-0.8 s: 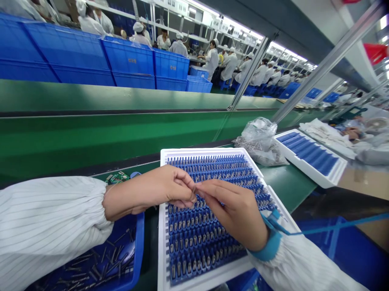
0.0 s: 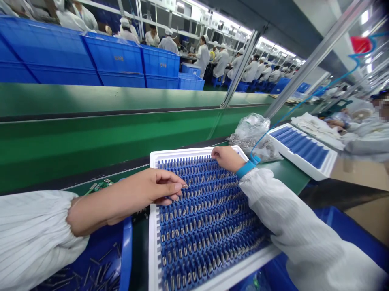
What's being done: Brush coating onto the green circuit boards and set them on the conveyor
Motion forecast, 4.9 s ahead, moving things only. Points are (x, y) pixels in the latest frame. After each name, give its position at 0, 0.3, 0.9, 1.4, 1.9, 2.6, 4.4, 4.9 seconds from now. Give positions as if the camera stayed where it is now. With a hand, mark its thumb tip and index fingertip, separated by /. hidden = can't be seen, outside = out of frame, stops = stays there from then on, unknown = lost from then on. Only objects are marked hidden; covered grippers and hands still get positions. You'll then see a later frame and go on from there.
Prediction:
small metal pin: (185, 186) (185, 186) (189, 185) (214, 151) hidden hidden hidden hidden
left hand: (186, 187)/(188, 189) (188, 188)/(188, 189) (198, 186)/(189, 190) (194, 174)/(193, 188) (179, 172)/(179, 179) (139, 189)/(140, 193) unknown
right hand: (208, 156)/(211, 154) (206, 158)/(210, 156) (189, 186)/(187, 183) (212, 152)/(213, 153) (211, 156)/(214, 154) (214, 157)/(217, 156) (231, 272)/(222, 266) (227, 269)/(220, 266)

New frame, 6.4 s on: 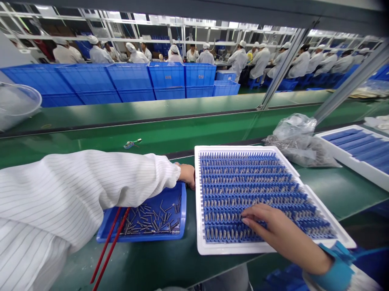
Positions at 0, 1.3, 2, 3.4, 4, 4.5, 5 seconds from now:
left hand: (196, 185)/(191, 182) (198, 187)/(196, 182) (224, 213)/(218, 206) (191, 161)/(187, 161) (184, 160)/(180, 162) (155, 173)/(159, 173) (39, 289)/(54, 282)
right hand: (246, 218)/(241, 221) (227, 251)/(225, 246) (243, 221)/(235, 221) (249, 147)/(253, 146) (249, 148)/(253, 146) (233, 177)/(228, 179) (153, 234)/(138, 230)

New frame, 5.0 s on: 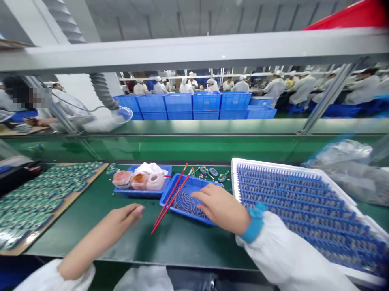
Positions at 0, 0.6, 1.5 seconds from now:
pair of red brushes: (172, 196) (172, 200) (270, 182)
left hand: (147, 208)/(145, 214) (155, 217)/(159, 216) unknown
right hand: (201, 205)/(193, 198) (169, 199)/(170, 194) (248, 173)/(257, 178)

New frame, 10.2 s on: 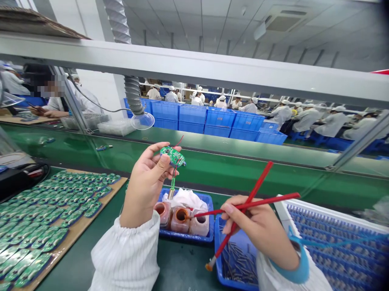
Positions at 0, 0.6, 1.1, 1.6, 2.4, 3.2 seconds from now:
pair of red brushes: (244, 208) (304, 226) (319, 220) (342, 218) outside (369, 223)
green circuit board with wires: (173, 156) (201, 170) stops
green circuit board with wires: (170, 160) (170, 160) (170, 160) (170, 160) (245, 155) (232, 222)
left hand: (173, 153)/(167, 146) (204, 168)/(199, 161) (202, 168)/(197, 162) (191, 163)/(189, 161) (234, 158)/(232, 158) (243, 218)/(242, 210)
right hand: (221, 203)/(220, 217) (333, 210)/(318, 214) (355, 211)/(339, 212) (361, 205)/(344, 203) outside outside

